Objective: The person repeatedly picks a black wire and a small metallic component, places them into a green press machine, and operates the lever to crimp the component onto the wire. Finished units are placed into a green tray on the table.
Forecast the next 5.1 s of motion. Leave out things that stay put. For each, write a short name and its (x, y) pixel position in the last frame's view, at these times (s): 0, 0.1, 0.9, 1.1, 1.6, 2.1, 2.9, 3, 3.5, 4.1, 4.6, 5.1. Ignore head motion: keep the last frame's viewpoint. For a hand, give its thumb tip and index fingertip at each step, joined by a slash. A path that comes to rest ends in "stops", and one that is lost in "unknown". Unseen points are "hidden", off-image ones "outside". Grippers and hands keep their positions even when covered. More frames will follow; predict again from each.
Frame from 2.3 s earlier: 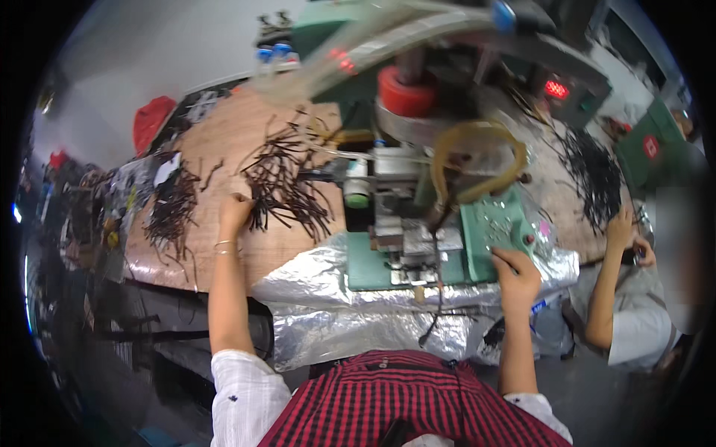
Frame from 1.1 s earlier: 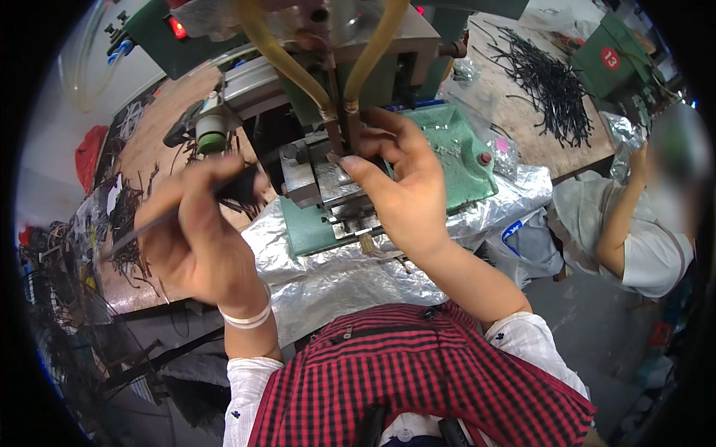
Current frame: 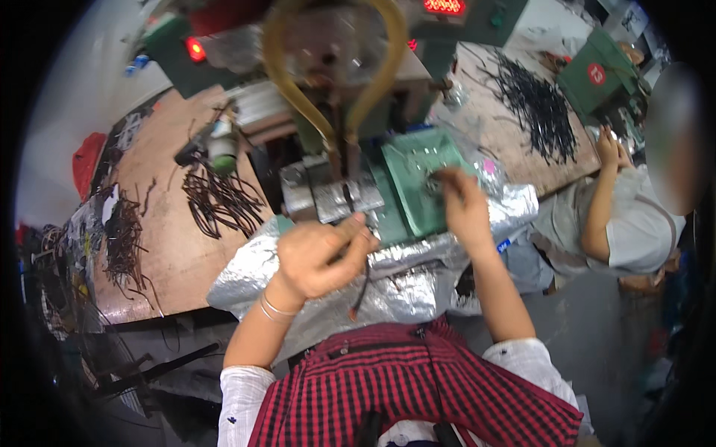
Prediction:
dark eyeglass temple arm: hidden hidden hidden hidden hidden (318, 228) (367, 254) (367, 254) (367, 254) (367, 254) hidden hidden
dark eyeglass temple arm: hidden hidden hidden hidden hidden hidden hidden hidden hidden (206, 206) (367, 246) (367, 246)
left hand: (373, 238)/(368, 236) (370, 238)/(365, 236) (183, 236)/(179, 230) (198, 212)/(192, 215) (228, 191)/(226, 194) (344, 248)/(338, 247) (344, 258)/(346, 247) (269, 253)/(265, 242) (212, 220)/(214, 210) (212, 200)/(222, 193) (355, 209)/(386, 228) (352, 201)/(380, 218)
right hand: (448, 190)/(440, 176) (470, 170)/(464, 156) (458, 186)/(456, 175) (446, 181)/(441, 172) (387, 185)/(388, 168) (364, 214)/(377, 153) (438, 195)/(441, 190) (445, 192)/(446, 187) (461, 187)/(460, 178) (362, 182)/(384, 146) (420, 186)/(420, 165) (444, 197)/(449, 190)

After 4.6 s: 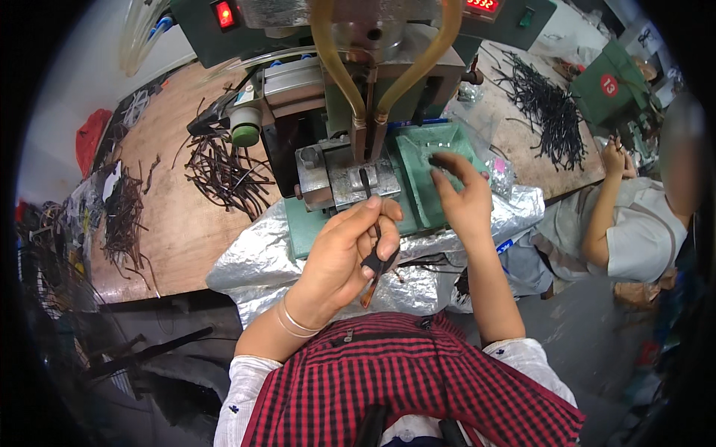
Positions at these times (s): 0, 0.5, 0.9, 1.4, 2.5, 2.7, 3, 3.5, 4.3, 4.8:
dark eyeglass temple arm: hidden hidden hidden hidden (372, 275) (274, 285) (207, 159) (190, 231) (199, 162) (195, 171)
left hand: (367, 196)/(398, 218) (364, 188)/(391, 208) (321, 248)/(328, 245) (240, 170)/(235, 169) (368, 253)/(374, 238) (323, 251)/(312, 234) (243, 154)/(251, 137) (240, 212)/(235, 194) (227, 152)/(231, 131) (238, 158)/(243, 144)
right hand: (430, 178)/(430, 158) (451, 191)/(456, 185) (448, 191)/(452, 187) (456, 184)/(457, 176) (361, 200)/(375, 139) (357, 174)/(379, 130) (453, 187)/(458, 175) (452, 174)/(450, 170) (360, 174)/(382, 146) (373, 177)/(380, 131)

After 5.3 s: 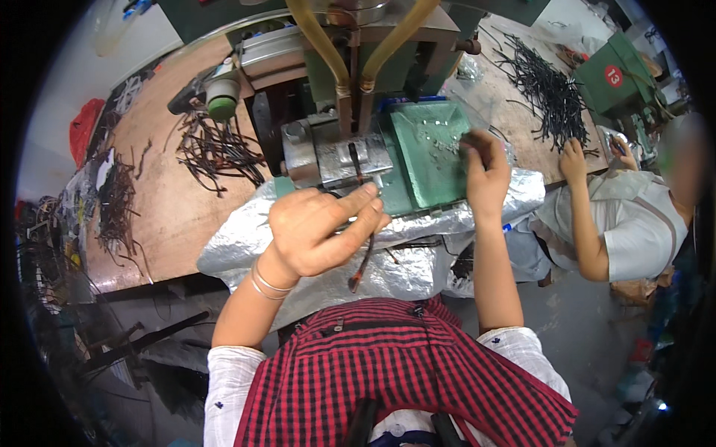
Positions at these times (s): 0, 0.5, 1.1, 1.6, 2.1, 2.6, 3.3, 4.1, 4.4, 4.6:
pile of dark eyeglass temple arms: (218, 151) (218, 151) (218, 151) (218, 151) (218, 151) (226, 137) (230, 154) (198, 148) stops
dark eyeglass temple arm: hidden hidden hidden hidden hidden hidden hidden (252, 206) (368, 209) (365, 209)
left hand: (377, 218)/(376, 206) (272, 271)/(270, 257) (280, 273)/(276, 272) (253, 210)/(254, 214) (411, 185)/(412, 163) (202, 104)/(176, 105) (216, 125)/(214, 118) (231, 179)/(256, 175) (359, 188)/(383, 204) (354, 186)/(380, 197)
right hand: (466, 152)/(472, 134) (449, 154)/(452, 151) (467, 163)/(468, 156) (369, 147)/(389, 111) (441, 140)/(424, 117) (440, 158)/(440, 150) (444, 157)/(448, 150) (451, 164)/(450, 155) (435, 169)/(434, 158) (453, 154)/(456, 139)

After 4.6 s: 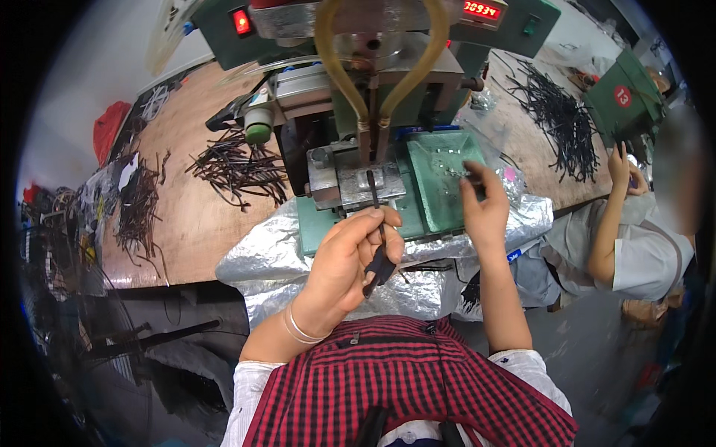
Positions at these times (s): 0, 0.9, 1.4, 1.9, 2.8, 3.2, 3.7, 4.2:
dark eyeglass temple arm: hidden hidden hidden (234, 197) (222, 158) (310, 223) (390, 245) (412, 241)
left hand: (371, 208)/(394, 219) (250, 194)/(252, 187) (234, 164)/(233, 161) (243, 169)/(241, 162) (246, 142)/(244, 135) (340, 216)/(335, 213) (391, 239)/(385, 233) (231, 209)/(223, 206)
right hand: (465, 181)/(468, 166) (445, 177)/(448, 168) (452, 196)/(448, 185) (377, 173)/(397, 134) (367, 177)/(406, 133) (381, 193)/(399, 139) (469, 201)/(472, 193) (471, 191)/(473, 185)

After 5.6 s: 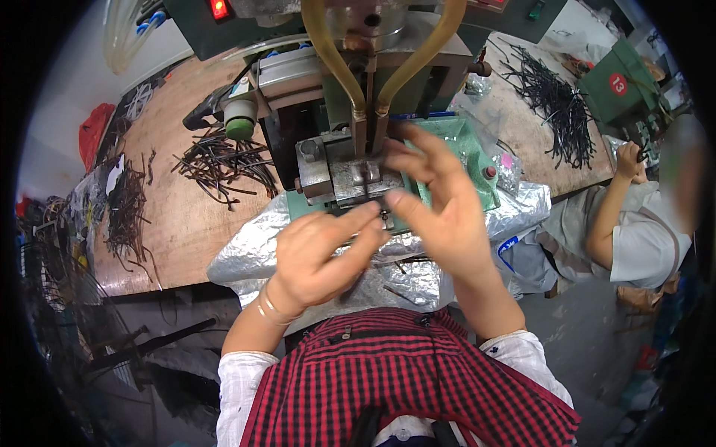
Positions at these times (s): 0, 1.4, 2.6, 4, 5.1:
dark eyeglass temple arm: (370, 218) (393, 231) hidden hidden hidden
left hand: (376, 240)/(372, 227) (242, 182)/(242, 176) (387, 224)/(391, 220) (213, 173)/(210, 166) (388, 229)/(382, 227)
right hand: (394, 191)/(406, 126) (471, 185)/(470, 177) (475, 153)/(486, 123) (447, 180)/(445, 166) (461, 173)/(465, 160)

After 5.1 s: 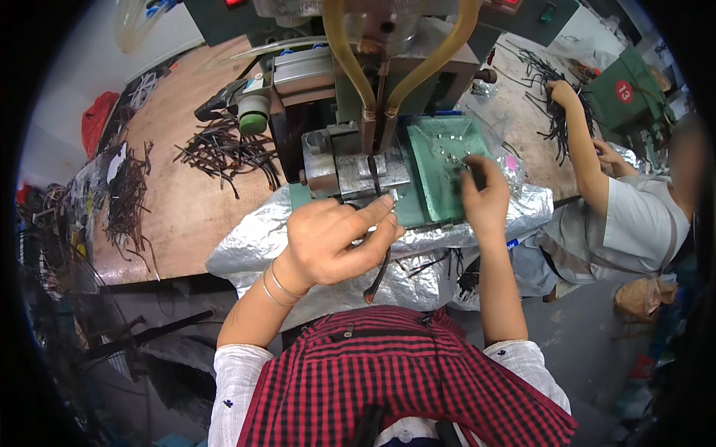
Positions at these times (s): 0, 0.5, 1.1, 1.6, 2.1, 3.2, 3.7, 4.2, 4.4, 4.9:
dark eyeglass temple arm: hidden hidden hidden (213, 178) (358, 208) (390, 232) (390, 232) (390, 232) hidden hidden
dark eyeglass temple arm: hidden hidden hidden hidden hidden hidden hidden (207, 157) (182, 157) (384, 231)
left hand: (391, 225)/(385, 223) (290, 245)/(293, 233) (218, 173)/(219, 161) (217, 176)/(227, 165) (363, 220)/(360, 212) (212, 183)/(199, 177) (218, 177)/(220, 168) (217, 156)/(210, 151) (192, 158)/(187, 157) (385, 216)/(383, 217)
right hand: (465, 172)/(469, 158) (464, 179)/(465, 175) (475, 187)/(476, 178) (390, 159)/(407, 131) (417, 161)/(414, 125) (471, 168)/(472, 164) (476, 178)/(477, 170) (383, 158)/(410, 122) (372, 172)/(402, 118) (445, 165)/(442, 151)

